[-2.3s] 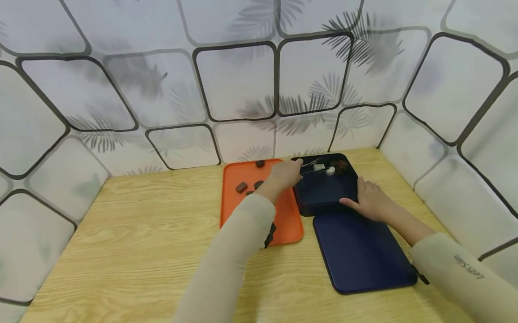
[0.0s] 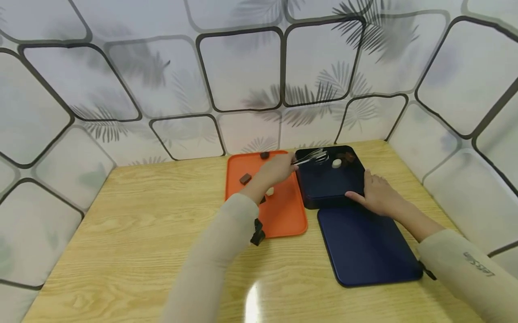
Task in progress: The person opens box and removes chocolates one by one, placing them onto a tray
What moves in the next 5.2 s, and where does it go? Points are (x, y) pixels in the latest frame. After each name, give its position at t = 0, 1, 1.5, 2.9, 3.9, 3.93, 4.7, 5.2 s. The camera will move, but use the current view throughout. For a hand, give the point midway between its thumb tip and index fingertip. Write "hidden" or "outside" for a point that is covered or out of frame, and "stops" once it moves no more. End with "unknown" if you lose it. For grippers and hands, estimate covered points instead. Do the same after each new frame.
metal tongs: (308, 160) (272, 163) (262, 170) (288, 159) (322, 164) (323, 164) (329, 166) (330, 164)
white rectangular chocolate: (321, 156) (289, 163) (274, 167) hidden (275, 169) stops
left hand: (296, 167) (260, 174) (250, 179) (278, 167) (313, 170) (314, 170) (320, 171) (320, 171)

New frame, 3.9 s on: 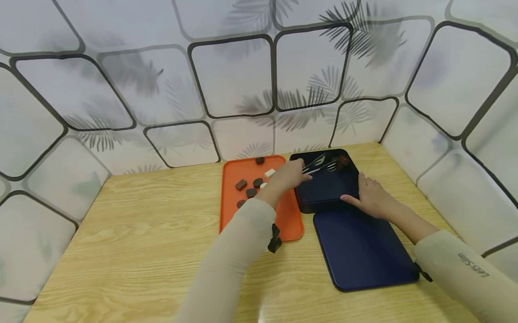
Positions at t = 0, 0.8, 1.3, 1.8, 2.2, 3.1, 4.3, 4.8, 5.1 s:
metal tongs: (316, 167) (323, 168) (324, 166) (326, 166) (318, 164) (309, 167) (287, 158) (266, 167) (260, 179)
white oval chocolate: (331, 167) (331, 166) (333, 163) (323, 167) (315, 171) (313, 165) (302, 150) (281, 159) (277, 168)
left hand: (308, 173) (314, 174) (314, 174) (314, 175) (304, 174) (300, 173) (277, 169) (256, 180) (247, 190)

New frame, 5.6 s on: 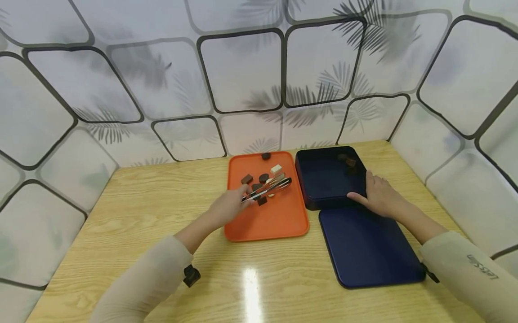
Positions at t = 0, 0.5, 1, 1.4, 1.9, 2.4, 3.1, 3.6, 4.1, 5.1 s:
metal tongs: (266, 189) (269, 198) (269, 195) (277, 185) (298, 174) (317, 165) (332, 168) (337, 172) stops
white oval chocolate: (284, 181) (287, 191) stops
left hand: (253, 200) (255, 207) (255, 208) (265, 196) (286, 183) (305, 173) (324, 177) (327, 181) stops

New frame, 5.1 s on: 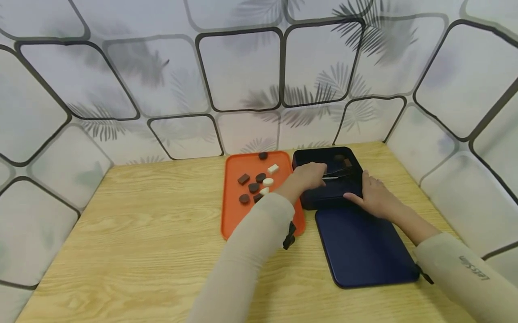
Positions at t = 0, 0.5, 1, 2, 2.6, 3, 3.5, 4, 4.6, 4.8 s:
metal tongs: (335, 174) (333, 172) (331, 173) (308, 170) (266, 182) (254, 197) (254, 212) (252, 210) (263, 194) (271, 188)
dark round chocolate: (349, 170) (347, 170) (346, 170) (330, 161) (290, 170) (279, 186) (278, 202) stops
left hand: (325, 181) (324, 181) (321, 181) (293, 181) (254, 195) (240, 210) (239, 223) (237, 222) (249, 204) (258, 199)

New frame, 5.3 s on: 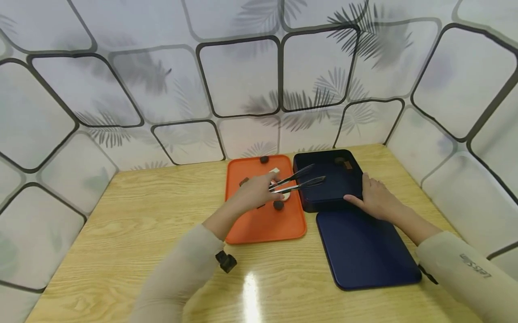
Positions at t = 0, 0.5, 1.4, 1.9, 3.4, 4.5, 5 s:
metal tongs: (294, 180) (312, 172) (330, 169) (331, 169) (334, 165) (333, 173) (333, 175)
brown rectangular chocolate: (348, 165) (348, 165) (348, 165) (348, 165) (349, 167) (353, 174) (353, 174)
left hand: (284, 187) (300, 181) (322, 177) (322, 180) (323, 175) (322, 178) (321, 179)

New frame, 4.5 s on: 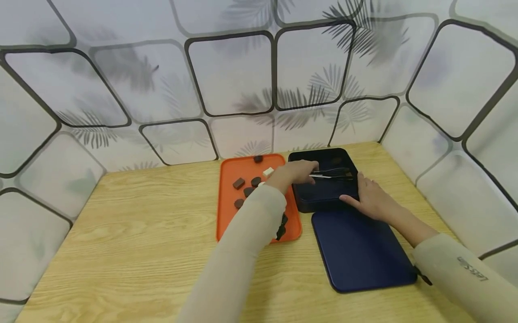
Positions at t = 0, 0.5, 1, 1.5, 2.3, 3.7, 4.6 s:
metal tongs: (329, 173) (328, 175) (324, 171) (309, 165) (264, 168) (255, 178) (265, 166)
brown rectangular chocolate: (349, 174) (349, 174) (344, 169) (335, 164) (289, 163) (279, 179) (278, 180)
left hand: (317, 178) (317, 179) (311, 176) (294, 173) (249, 177) (241, 184) (252, 172)

